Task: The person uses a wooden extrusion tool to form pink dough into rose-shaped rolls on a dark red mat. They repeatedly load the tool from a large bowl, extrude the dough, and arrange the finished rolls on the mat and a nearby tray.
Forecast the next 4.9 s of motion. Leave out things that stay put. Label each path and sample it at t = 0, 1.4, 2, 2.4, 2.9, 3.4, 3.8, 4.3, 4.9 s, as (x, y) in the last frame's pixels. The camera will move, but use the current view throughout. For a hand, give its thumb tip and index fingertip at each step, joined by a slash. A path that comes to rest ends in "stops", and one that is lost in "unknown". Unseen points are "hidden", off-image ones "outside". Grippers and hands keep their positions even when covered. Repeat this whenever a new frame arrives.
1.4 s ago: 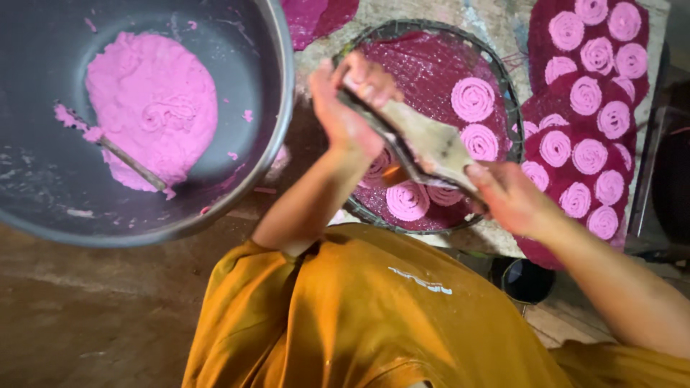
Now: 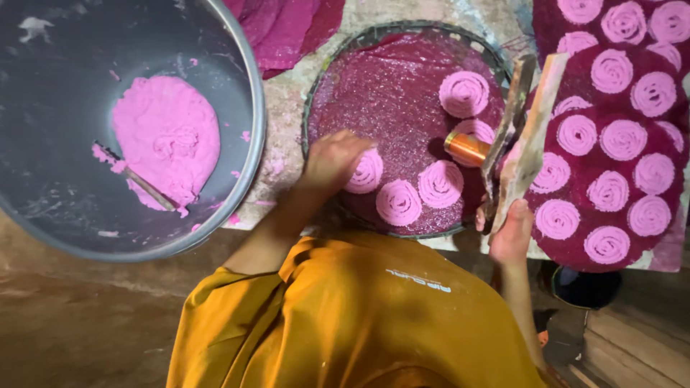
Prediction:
wooden dough extrusion press: (514, 149) (500, 130) outside outside outside outside outside outside outside
thin wooden spatula: (146, 186) (146, 186) (146, 186) (146, 186) (153, 195) (187, 200) (212, 204) (102, 160) (22, 183)
left hand: (360, 151)/(371, 143) (359, 179)/(357, 131) (111, 386)/(126, 344) outside/(3, 309) outside outside outside (21, 228)/outside (30, 223)/outside
right hand: (526, 203)/(486, 199) (509, 201)/(478, 185) outside/(128, 349) (22, 295)/(13, 272) (91, 210)/(97, 182) (154, 193)/(135, 183) (203, 218)/(182, 215) (46, 199)/(60, 178) outside

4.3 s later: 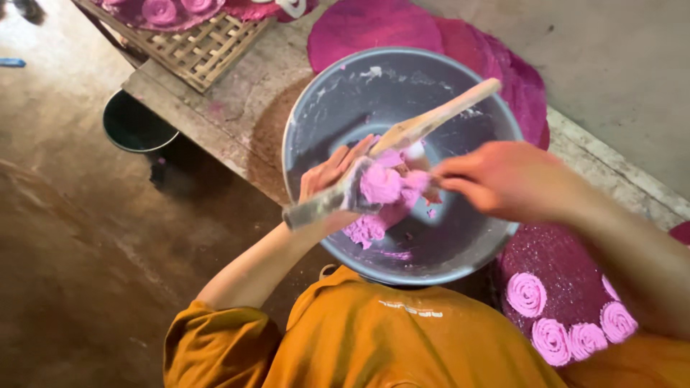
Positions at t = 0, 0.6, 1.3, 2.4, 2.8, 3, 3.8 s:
wooden dough extrusion press: (372, 170) (357, 166) (366, 169) (338, 103) (343, 100) (308, 84) (466, 246)
thin wooden spatula: (423, 180) (433, 178) (442, 197) (385, 173) (395, 163) (375, 189) hidden
left hand: (377, 194)/(367, 139) (367, 190)/(369, 149) (379, 190)/(378, 145) (348, 123)/(330, 96) (350, 127)/(336, 95) (324, 112)/(306, 86) (441, 274)/(441, 240)
right hand: (446, 197)/(436, 185) (489, 196)/(459, 180) (417, 203)/(415, 191) (399, 181)/(393, 155) (402, 171)/(398, 149) (400, 200)/(390, 185) (572, 281)/(581, 211)

